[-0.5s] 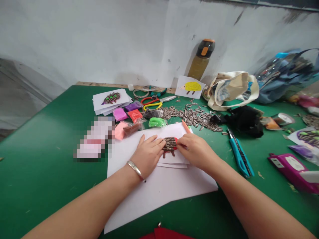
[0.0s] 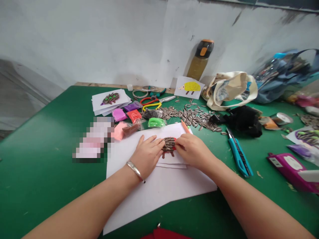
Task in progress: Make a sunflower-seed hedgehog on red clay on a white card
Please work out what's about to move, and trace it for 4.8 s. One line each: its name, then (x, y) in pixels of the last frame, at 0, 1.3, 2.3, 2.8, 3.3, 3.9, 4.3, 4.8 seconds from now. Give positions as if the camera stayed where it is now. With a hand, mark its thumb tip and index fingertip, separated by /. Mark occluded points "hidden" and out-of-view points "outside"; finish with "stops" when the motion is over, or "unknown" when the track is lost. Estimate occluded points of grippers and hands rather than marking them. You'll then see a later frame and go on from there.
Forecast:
sunflower seed: hidden (197, 128) (176, 147) (176, 147) (175, 147) stops
right hand: (178, 144)/(179, 151) (202, 130)/(199, 134) (183, 146)/(176, 148) (181, 144)/(178, 150) (182, 145)/(175, 149) (180, 144)/(176, 148) (179, 146)/(176, 150) (179, 147)/(177, 151)

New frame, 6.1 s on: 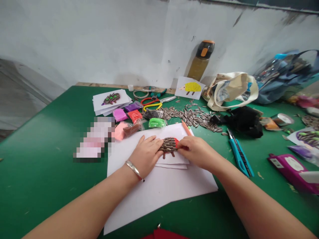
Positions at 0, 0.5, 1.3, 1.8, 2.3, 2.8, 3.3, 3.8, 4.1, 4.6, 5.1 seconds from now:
sunflower seed: hidden hidden hidden hidden hidden (199, 125) (177, 138) (176, 139) (175, 139) (180, 137) (176, 140)
right hand: (181, 148)/(180, 153) (179, 146)/(177, 151) (186, 142)/(185, 147) (211, 129)/(205, 129) (205, 129)/(200, 128) (203, 128)/(198, 129) (183, 139)/(177, 140) (181, 138)/(176, 141) (180, 138)/(175, 143) (183, 138)/(181, 142) (181, 139)/(181, 146)

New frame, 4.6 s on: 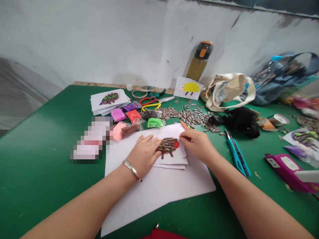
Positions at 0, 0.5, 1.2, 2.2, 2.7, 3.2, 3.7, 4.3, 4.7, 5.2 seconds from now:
sunflower seed: hidden hidden (192, 127) (176, 141) stops
right hand: (182, 138)/(180, 142) (179, 139)/(180, 146) (195, 128)/(190, 131) (182, 140)/(179, 143) (181, 141)/(176, 143) (181, 140)/(176, 144) (179, 139)/(176, 145) (179, 141)/(176, 142) (182, 141)/(180, 147) (179, 141)/(179, 147)

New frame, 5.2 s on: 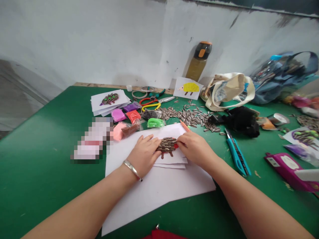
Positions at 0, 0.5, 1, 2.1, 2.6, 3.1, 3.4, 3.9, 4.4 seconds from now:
sunflower seed: hidden hidden hidden (194, 125) (177, 143) stops
right hand: (179, 141)/(179, 147) (178, 141)/(180, 148) (194, 129)/(190, 131) (201, 129)/(194, 127) (183, 141)/(180, 145) (183, 143)/(178, 145) (182, 143)/(177, 146) (179, 145)/(175, 148) (181, 144)/(179, 149)

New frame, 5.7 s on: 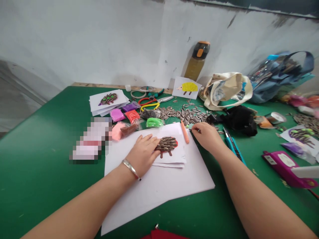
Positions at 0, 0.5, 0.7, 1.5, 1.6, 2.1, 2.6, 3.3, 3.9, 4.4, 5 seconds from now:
sunflower seed: (191, 129) (179, 142) (178, 142) (176, 141) (177, 140) (177, 142) (177, 142) hidden hidden hidden hidden
left hand: (158, 150)/(162, 142) (159, 150)/(163, 142) (159, 151)/(163, 143) (158, 151)/(162, 142) (158, 151)/(163, 142) (159, 150)/(164, 143) (159, 150)/(163, 142) (160, 151)/(163, 143) (159, 148)/(162, 148) (151, 142)/(156, 138) (152, 142)/(156, 139)
right hand: (195, 130)/(193, 132) (185, 140)/(181, 145) (184, 141)/(178, 142) (180, 141)/(178, 145) (181, 140)/(179, 143) (182, 141)/(181, 146) (182, 140)/(181, 145) (187, 135)/(185, 137) (172, 150)/(165, 151) (169, 151)/(162, 153) (173, 146)/(172, 151)

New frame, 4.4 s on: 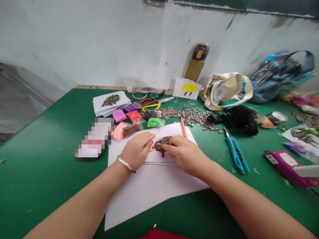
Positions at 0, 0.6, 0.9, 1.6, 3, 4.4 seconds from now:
dark purple clay packet: (132, 107) (132, 107) (132, 107) (126, 108) (143, 133) (152, 141)
left hand: (152, 141)/(157, 137) (153, 140)/(157, 138) (151, 139)/(155, 137) (153, 142)/(154, 148) (147, 128)/(150, 131) (153, 136)/(153, 133)
right hand: (170, 150)/(162, 151) (173, 145)/(173, 150) (176, 141)/(173, 144) (140, 110)/(134, 107) (155, 139)/(151, 140) (162, 139)/(166, 143)

